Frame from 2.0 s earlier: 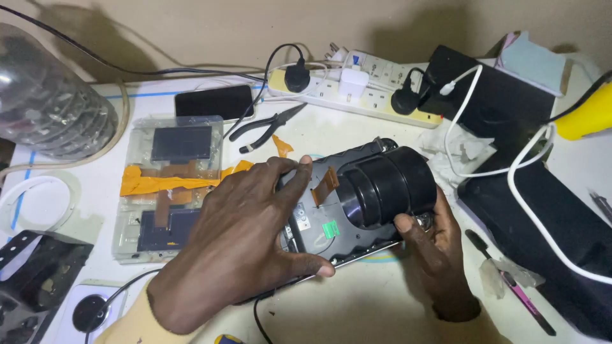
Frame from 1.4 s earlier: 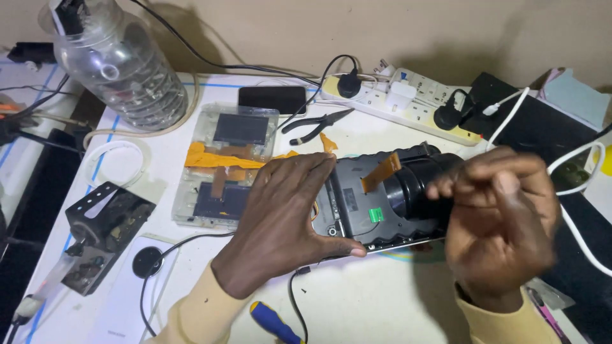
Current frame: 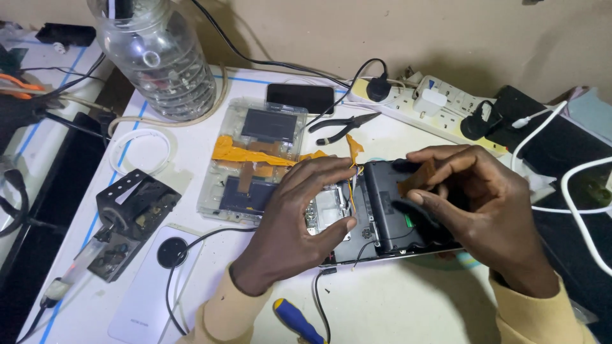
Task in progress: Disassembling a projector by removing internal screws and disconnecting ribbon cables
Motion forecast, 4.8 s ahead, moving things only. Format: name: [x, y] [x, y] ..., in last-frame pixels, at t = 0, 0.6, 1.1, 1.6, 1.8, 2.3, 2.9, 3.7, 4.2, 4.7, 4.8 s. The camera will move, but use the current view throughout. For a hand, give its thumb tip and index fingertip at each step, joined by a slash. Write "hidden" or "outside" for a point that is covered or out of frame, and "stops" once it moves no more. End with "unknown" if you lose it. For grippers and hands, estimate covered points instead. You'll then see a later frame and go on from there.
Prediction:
orange ribbon cable: [417, 178] [384, 182] [365, 194] [362, 193] [364, 194] [365, 194] [364, 190] [374, 190] [380, 190] [377, 193] [375, 193]
left hand: [354, 220]/[358, 175] [376, 216]/[353, 192] [363, 207]/[356, 191] [329, 197]/[339, 179] [338, 200]/[345, 185] [342, 199]/[350, 189] [345, 191]/[341, 190] [346, 185]/[345, 189] [342, 183]/[346, 194] [343, 182]/[343, 195] [343, 181]/[342, 199]
right hand: [412, 195]/[434, 185] [391, 199]/[390, 175] [364, 208]/[371, 200] [360, 205]/[373, 201] [361, 204]/[370, 202] [358, 205]/[374, 208] [361, 202]/[363, 194] [354, 193]/[367, 196] [360, 195]/[362, 188] [354, 209]/[355, 191] [351, 203]/[357, 191]

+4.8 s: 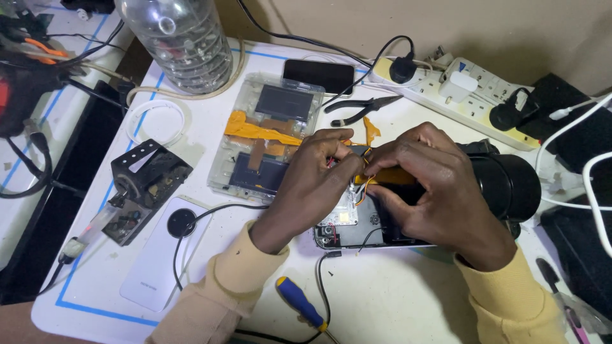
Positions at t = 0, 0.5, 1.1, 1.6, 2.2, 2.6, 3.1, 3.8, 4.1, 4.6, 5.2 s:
left hand: [355, 162]/[352, 182] [328, 167]/[344, 161] [352, 176]/[351, 167] [356, 195]/[364, 164] [355, 197]/[364, 164] [356, 197]/[364, 166] [355, 197]/[364, 165] [357, 201]/[362, 171] [355, 199]/[357, 174] [352, 170]/[359, 172] [351, 176]/[357, 174]
right hand: [361, 185]/[369, 173] [366, 186]/[360, 175] [371, 185]/[372, 174] [372, 185]/[375, 179] [370, 186]/[377, 175] [368, 184]/[380, 178] [368, 184]/[379, 180] [369, 185]/[387, 184] [370, 185]/[387, 178] [366, 186]/[373, 175] [366, 186]/[371, 179]

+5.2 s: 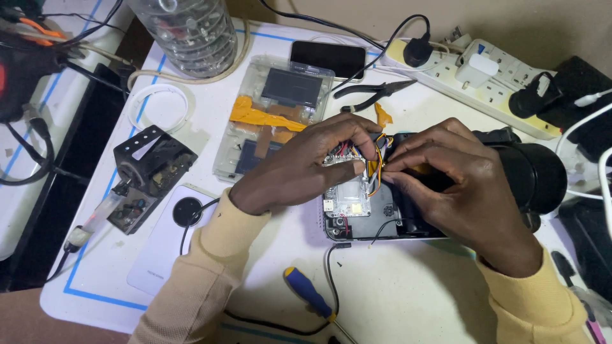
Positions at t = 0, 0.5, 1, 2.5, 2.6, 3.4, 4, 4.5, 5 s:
opened black projector: [425, 183] [424, 184] [429, 184] [430, 184] [430, 185] [435, 189] [442, 188] [446, 187] [436, 184]
orange ribbon cable: [394, 168] [390, 168] [394, 168] [399, 168] [398, 168] [401, 167] [406, 146] stops
left hand: [366, 166]/[371, 164] [363, 168]/[371, 163] [363, 169]/[377, 152] [359, 169]/[374, 149] [363, 165]/[374, 149] [360, 173]/[373, 144] [419, 204]/[435, 175] [400, 193]/[406, 158] [370, 197]/[370, 173]
right hand: [380, 177]/[386, 169] [381, 180]/[382, 172] [381, 175]/[386, 169] [380, 174]/[384, 171] [380, 179]/[385, 170] [442, 195]/[434, 173] [486, 201]/[471, 189] [470, 203]/[462, 180] [423, 209]/[419, 170]

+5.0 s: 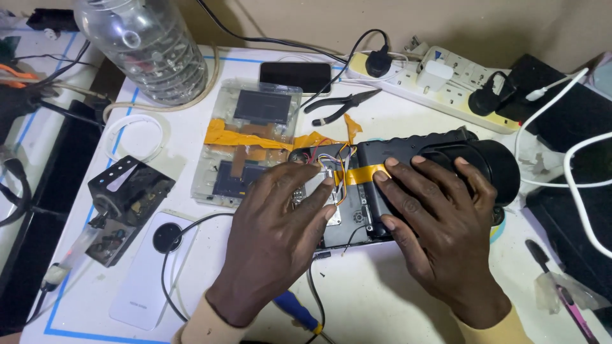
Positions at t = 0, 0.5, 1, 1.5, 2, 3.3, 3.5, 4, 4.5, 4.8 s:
opened black projector: [394, 189] [401, 186] [400, 173] [386, 171] [384, 169] stops
left hand: [333, 207]/[330, 185] [350, 252]/[330, 164] [331, 227]/[332, 187] [330, 215]/[330, 199] [327, 206]/[331, 202] [316, 198]/[322, 185] [312, 199]/[326, 190] [314, 202]/[324, 195] stops
right hand: [386, 214]/[379, 177] [403, 229]/[427, 183] [370, 219]/[352, 206] [342, 212]/[349, 207] [337, 214]/[343, 205] [348, 203]/[355, 211] [343, 199]/[346, 208] [337, 199]/[342, 208] stops

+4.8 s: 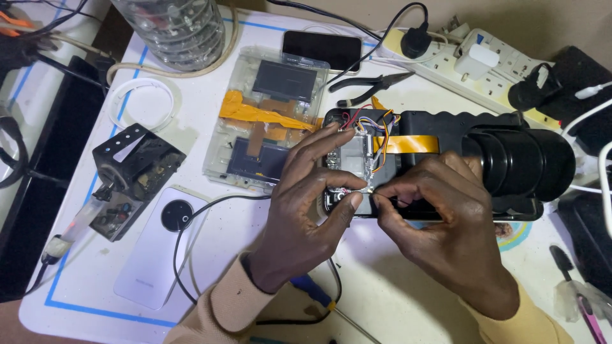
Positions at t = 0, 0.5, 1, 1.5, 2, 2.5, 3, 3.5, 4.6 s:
blue and yellow screwdriver: [314, 290] [314, 290] [314, 290] [314, 290] [314, 290] [314, 290] [314, 290] [314, 290] [344, 299]
left hand: [357, 191]/[364, 185] [367, 186]/[367, 175] [362, 188]/[363, 171] [360, 185]/[366, 165] [385, 217]/[393, 199] [392, 216]/[407, 192] [397, 217]/[409, 192] [389, 240]/[399, 199] [217, 152]/[224, 166]
right hand: [377, 190]/[383, 202] [377, 190]/[381, 199] [377, 200]/[374, 191] [387, 212]/[370, 192] [437, 210]/[446, 204] [420, 211]/[431, 186] [453, 218]/[467, 177] [487, 190]/[484, 174] [390, 307]/[377, 299]

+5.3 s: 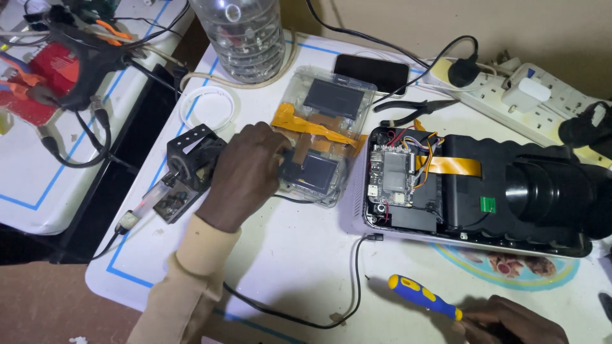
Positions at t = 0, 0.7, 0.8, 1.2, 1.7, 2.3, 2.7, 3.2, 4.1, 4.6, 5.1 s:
blue and yellow screwdriver: [426, 297] [426, 294] [436, 291] [413, 287] [409, 285] [428, 293] [555, 321] outside outside outside outside
small black screw: hidden hidden hidden hidden hidden hidden hidden hidden [427, 286] [443, 273] [531, 235]
left hand: [269, 163]/[287, 150] [314, 194]/[319, 193] [319, 204]/[322, 200] [322, 206]/[324, 201] [334, 203]/[324, 200] [287, 196]/[284, 190] [334, 239]/[334, 225] [409, 280]/[417, 267] [424, 289]/[428, 277] [436, 292]/[437, 259] [481, 257]/[517, 236]
right hand: [461, 324]/[460, 315] [447, 325]/[448, 311] [454, 325]/[453, 313] [430, 315]/[436, 314] [425, 317]/[431, 310] [444, 337]/[441, 315] [514, 331]/[504, 312] outside outside outside outside

